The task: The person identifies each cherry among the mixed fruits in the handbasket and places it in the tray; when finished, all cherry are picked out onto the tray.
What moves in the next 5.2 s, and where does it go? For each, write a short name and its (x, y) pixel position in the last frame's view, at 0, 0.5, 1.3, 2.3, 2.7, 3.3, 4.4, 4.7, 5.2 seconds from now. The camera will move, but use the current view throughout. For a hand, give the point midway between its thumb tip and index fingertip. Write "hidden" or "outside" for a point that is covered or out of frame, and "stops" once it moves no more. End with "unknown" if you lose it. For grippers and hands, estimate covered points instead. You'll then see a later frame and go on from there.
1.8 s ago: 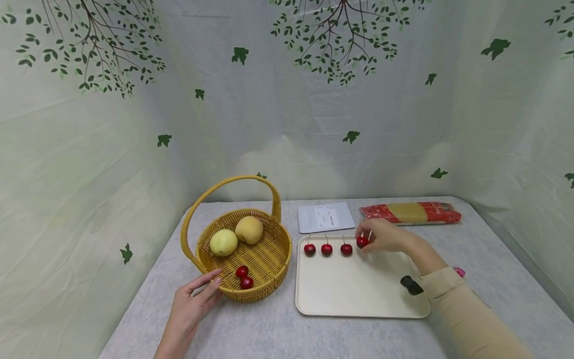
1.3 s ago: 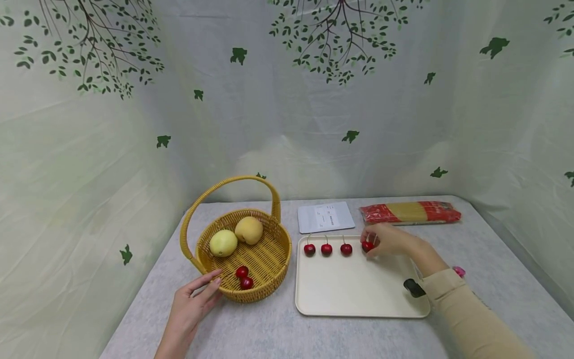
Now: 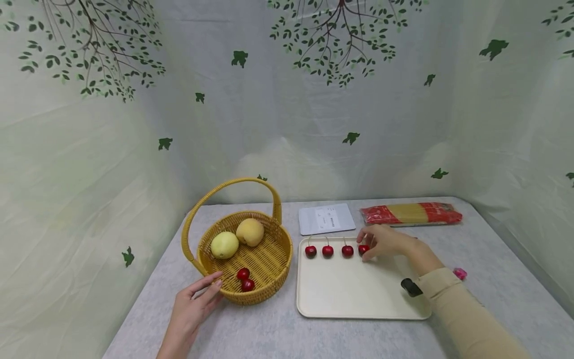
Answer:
red cherry: (243, 274) (243, 274) (243, 274) (243, 274) (243, 274) (240, 273) (242, 271) (244, 265) (246, 253)
right hand: (351, 251) (332, 233) (254, 240) (227, 263) (225, 267) (230, 271) (235, 273) (237, 266) (238, 257)

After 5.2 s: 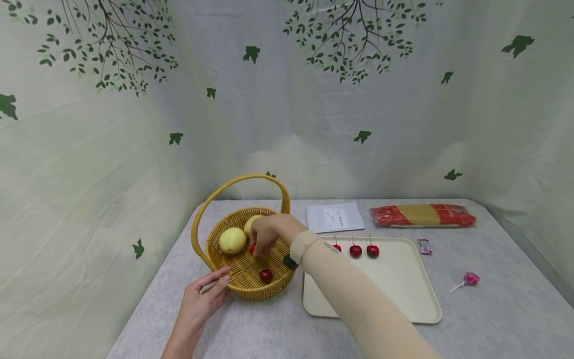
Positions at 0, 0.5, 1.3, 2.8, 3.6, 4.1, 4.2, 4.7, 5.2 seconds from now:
red cherry: (254, 249) (267, 236) (291, 224) (361, 229) (393, 245) (390, 250) stops
right hand: (247, 253) (258, 240) (279, 224) (350, 233) (380, 250) (377, 254) (377, 254) (376, 253) (372, 247)

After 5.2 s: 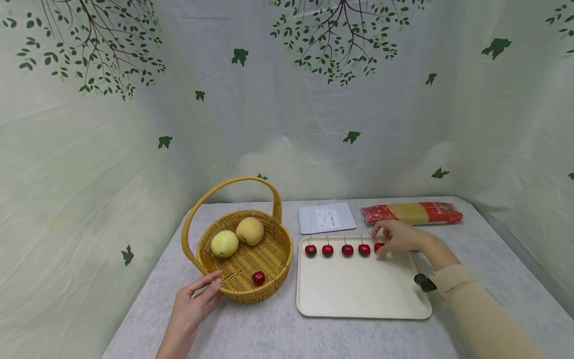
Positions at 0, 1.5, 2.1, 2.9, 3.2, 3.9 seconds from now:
red cherry: (258, 277) (258, 277) (256, 277) hidden hidden (247, 258)
right hand: (363, 246) (237, 261) (232, 276) (233, 270) (237, 270) (238, 261)

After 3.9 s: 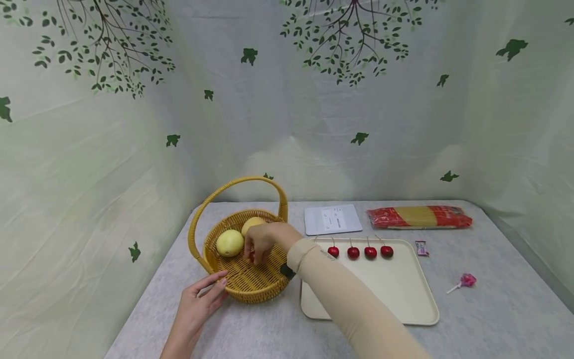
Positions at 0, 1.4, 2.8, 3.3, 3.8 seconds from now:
red cherry: (252, 257) (301, 236) (390, 249) (403, 254) (403, 254)
right hand: (243, 260) (291, 240) (376, 250) (390, 254) (390, 255)

